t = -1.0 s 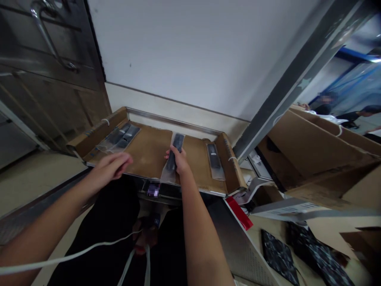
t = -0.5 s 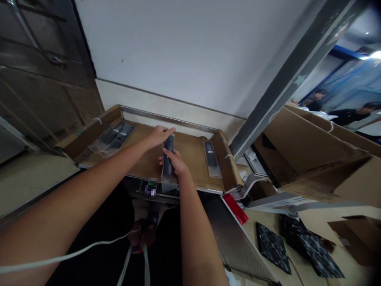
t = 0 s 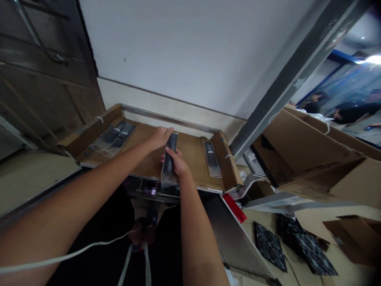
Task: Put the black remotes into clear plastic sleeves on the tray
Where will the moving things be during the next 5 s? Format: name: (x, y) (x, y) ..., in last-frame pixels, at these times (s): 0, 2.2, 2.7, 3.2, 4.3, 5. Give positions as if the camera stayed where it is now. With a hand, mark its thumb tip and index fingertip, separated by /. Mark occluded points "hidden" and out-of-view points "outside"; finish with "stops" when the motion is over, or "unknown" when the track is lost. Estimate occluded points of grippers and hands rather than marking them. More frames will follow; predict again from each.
black remote: (170, 154) (188, 146) (185, 144) (183, 143) (198, 149) (201, 152)
clear plastic sleeve: (170, 160) (152, 121) (138, 147) (138, 143) (142, 140) (142, 140)
left hand: (173, 128)/(168, 139) (148, 77)/(149, 86) (146, 127)/(141, 126) (150, 151)/(148, 142) (145, 147)/(144, 141) (146, 147)/(144, 142)
right hand: (166, 148)/(166, 149) (177, 147)/(181, 148) (175, 146)/(180, 148) (174, 146)/(181, 145) (195, 152)/(203, 145) (198, 153)/(200, 149)

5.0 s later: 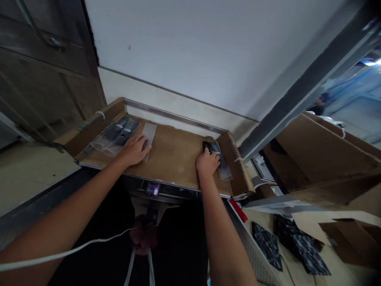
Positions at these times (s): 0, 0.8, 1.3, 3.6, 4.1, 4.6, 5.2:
black remote: (208, 153) (208, 153) (207, 153) (207, 153) (206, 151) (189, 147) (178, 145)

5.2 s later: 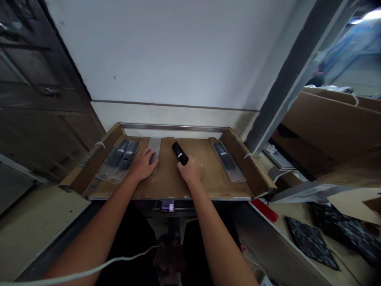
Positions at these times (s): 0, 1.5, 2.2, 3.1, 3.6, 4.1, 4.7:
black remote: (182, 156) (202, 150) (197, 150) (193, 148) (192, 148) (185, 141) (188, 144)
right hand: (181, 162)/(185, 160) (192, 153)/(195, 154) (188, 153)/(191, 153) (186, 154)/(189, 150) (185, 153)/(188, 151) (179, 146)/(181, 145) (182, 145)/(184, 147)

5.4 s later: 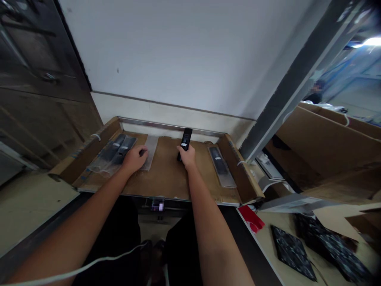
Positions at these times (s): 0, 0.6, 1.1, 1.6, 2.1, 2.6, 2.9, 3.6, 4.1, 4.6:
left hand: (147, 152)/(148, 151) (147, 153)/(149, 152) (147, 153)/(149, 153) (147, 153)/(149, 153) (147, 153)/(148, 153) (149, 153)/(150, 149) (153, 156)/(152, 149) stops

